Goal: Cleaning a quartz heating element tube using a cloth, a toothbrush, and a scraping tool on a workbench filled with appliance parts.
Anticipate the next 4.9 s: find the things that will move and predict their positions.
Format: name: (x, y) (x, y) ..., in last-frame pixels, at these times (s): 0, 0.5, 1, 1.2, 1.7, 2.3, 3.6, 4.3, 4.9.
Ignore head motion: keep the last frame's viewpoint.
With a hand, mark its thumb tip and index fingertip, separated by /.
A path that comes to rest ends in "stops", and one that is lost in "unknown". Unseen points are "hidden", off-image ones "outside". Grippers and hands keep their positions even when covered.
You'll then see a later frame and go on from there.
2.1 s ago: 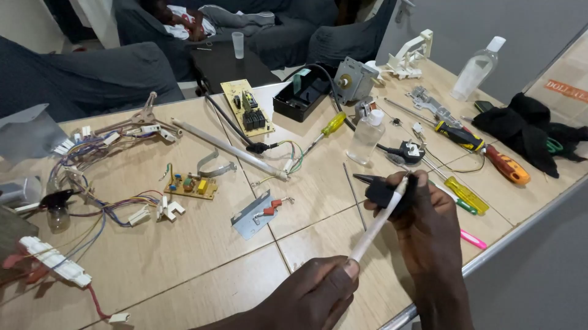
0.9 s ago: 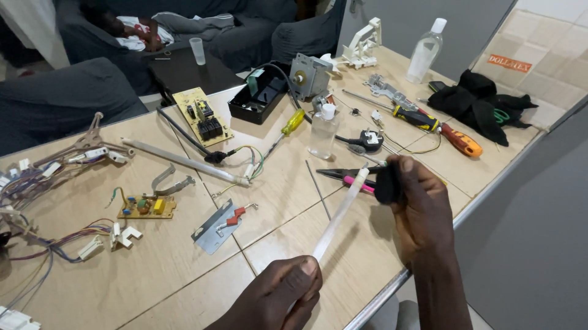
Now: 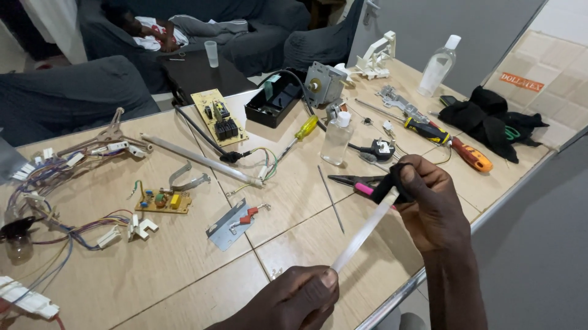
frosted white quartz tube: (348, 253) (350, 254) (351, 256) (349, 257) (351, 261) (318, 255) (308, 243) (337, 234) (303, 248)
small black cloth: (390, 186) (395, 190) (392, 191) (387, 193) (432, 175) (385, 205) (383, 213) (329, 257) (382, 232)
left hand: (339, 272)/(314, 314) (343, 275)/(316, 315) (345, 276)/(318, 320) (341, 278)/(315, 317) (341, 279)/(314, 308) (307, 280)/(290, 283) (307, 269)/(286, 263) (334, 273)/(322, 276) (300, 280)/(288, 272)
right hand: (402, 171)/(400, 174) (404, 176)/(399, 176) (397, 197)/(399, 176) (394, 198)/(386, 185) (441, 167)/(443, 153) (393, 187)/(385, 197) (398, 194)/(378, 199) (342, 245)/(330, 237) (385, 216)/(378, 212)

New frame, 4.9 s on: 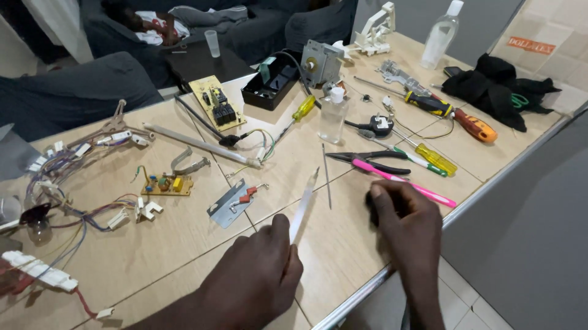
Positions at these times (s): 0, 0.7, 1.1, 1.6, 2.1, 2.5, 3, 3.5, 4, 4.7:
frosted white quartz tube: (297, 225) (290, 217) (290, 199) stops
small black cloth: (373, 205) (381, 203) (379, 210) (320, 179) (307, 176) (294, 194) (334, 175) (325, 184) (311, 184) (308, 184)
left hand: (295, 254)/(283, 247) (297, 246)/(285, 214) (286, 240)/(294, 203) (280, 239)/(288, 208) (287, 241)/(288, 212) (287, 247)/(287, 207) (284, 248)/(279, 233) (281, 228)/(279, 228) (290, 232)/(289, 228) (294, 234)/(293, 226)
right hand: (375, 190)/(369, 186) (359, 198)/(361, 192) (364, 206)/(354, 197) (311, 174)/(307, 169) (286, 177)/(290, 183) (279, 193)/(281, 198) (330, 164)/(331, 164) (317, 185)/(312, 174) (294, 185)/(294, 186) (290, 186)/(289, 188)

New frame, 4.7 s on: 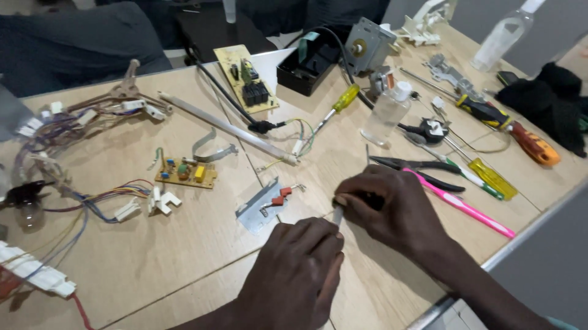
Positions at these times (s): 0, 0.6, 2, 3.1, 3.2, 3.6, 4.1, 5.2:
frosted white quartz tube: (337, 217) (337, 223) (338, 218) (338, 221) (336, 223) (333, 218) (327, 225) (325, 213)
small black cloth: (360, 199) (363, 205) (360, 199) (365, 197) (364, 204) (371, 207) (330, 218) (355, 188)
left hand: (342, 261)/(341, 251) (342, 259)/(342, 249) (342, 263)/(336, 257) (343, 265)/(336, 261) (341, 265)/(337, 253) (317, 262)/(327, 253) (312, 268)/(325, 245) (295, 277)/(324, 239)
right hand: (338, 198)/(335, 200) (337, 208)/(334, 213) (343, 205)/(340, 205) (343, 201)/(340, 201) (341, 210)/(338, 211) (355, 196)/(354, 193) (334, 219)/(326, 215) (354, 184)/(349, 183)

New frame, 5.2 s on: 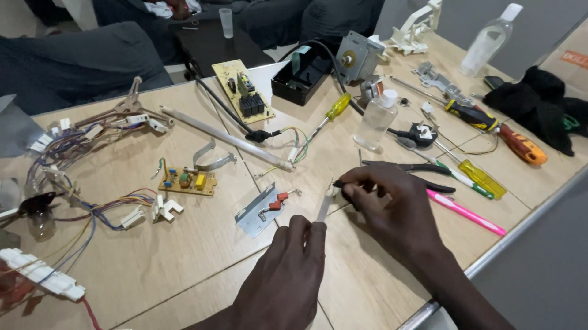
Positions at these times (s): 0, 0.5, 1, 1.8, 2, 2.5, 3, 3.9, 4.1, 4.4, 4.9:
small black cloth: (347, 191) (334, 205) (322, 209) (324, 210) (326, 206) (325, 203) (343, 196) (318, 218) (320, 214) (318, 215) (320, 207)
left hand: (294, 278)/(321, 240) (301, 274)/(317, 221) (315, 268)/(316, 221) (311, 267)/(318, 221) (311, 269)/(317, 221) (309, 270)/(317, 220) (305, 249)/(303, 238) (302, 255)/(307, 251) (304, 264)/(304, 254) (304, 262)/(306, 257) (301, 262)/(306, 260)
right hand: (347, 187)/(341, 186) (329, 198)/(327, 198) (334, 208)/(327, 208) (332, 202)/(325, 206) (333, 198)/(326, 202) (333, 196)/(327, 201) (344, 186)/(342, 197) (332, 223)/(325, 220) (327, 215)/(319, 212) (328, 220)/(318, 217) (324, 203)/(317, 206)

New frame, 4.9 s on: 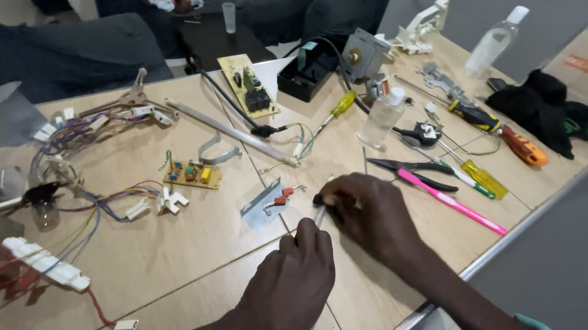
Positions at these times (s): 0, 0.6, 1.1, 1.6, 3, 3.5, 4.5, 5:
frosted white quartz tube: (319, 218) (319, 218) (317, 223) (325, 205) (326, 204) (318, 215) (377, 222) (397, 228)
small black cloth: (324, 204) (355, 193) (323, 216) (311, 218) (304, 231) (319, 231) (359, 262) (294, 158)
left hand: (304, 257)/(309, 256) (306, 255)/(306, 263) (313, 256)/(313, 261) (318, 257)/(315, 260) (326, 246)/(314, 237) (299, 246)/(303, 246) (361, 270)/(364, 292) (297, 165)/(312, 162)
right hand: (328, 199)/(321, 202) (357, 181)/(354, 184) (338, 227)/(327, 220) (335, 235)/(315, 233) (322, 232)/(322, 233) (325, 205)/(315, 209) (407, 139)/(407, 138) (497, 268)/(485, 243)

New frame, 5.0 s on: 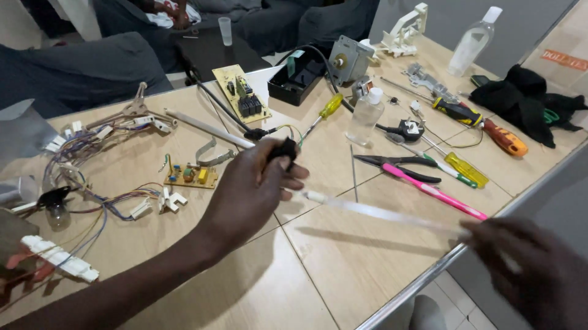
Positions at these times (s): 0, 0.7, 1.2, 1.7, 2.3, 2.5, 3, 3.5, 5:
frosted white quartz tube: (386, 215) (337, 208) (331, 204) (333, 206) (311, 218) (310, 224) (314, 222) (312, 216) (319, 202)
small black cloth: (284, 152) (327, 245) (322, 241) (322, 235) (391, 229) (369, 206) (362, 212) (349, 208) (343, 210)
left hand: (287, 157)/(301, 155) (350, 244)/(364, 247) (346, 237)/(356, 247) (343, 231)/(353, 195) (320, 220)/(306, 239) (325, 237)/(310, 234) (318, 233)/(308, 226) (314, 229)/(302, 225) (305, 236)/(304, 237)
right hand: (477, 246)/(465, 224) (351, 301)/(343, 299) (367, 249)/(362, 229) (353, 243)/(359, 223) (392, 195)/(387, 201) (367, 209)/(369, 202) (364, 215)/(364, 217) (349, 208)/(353, 213) (310, 207)/(311, 210)

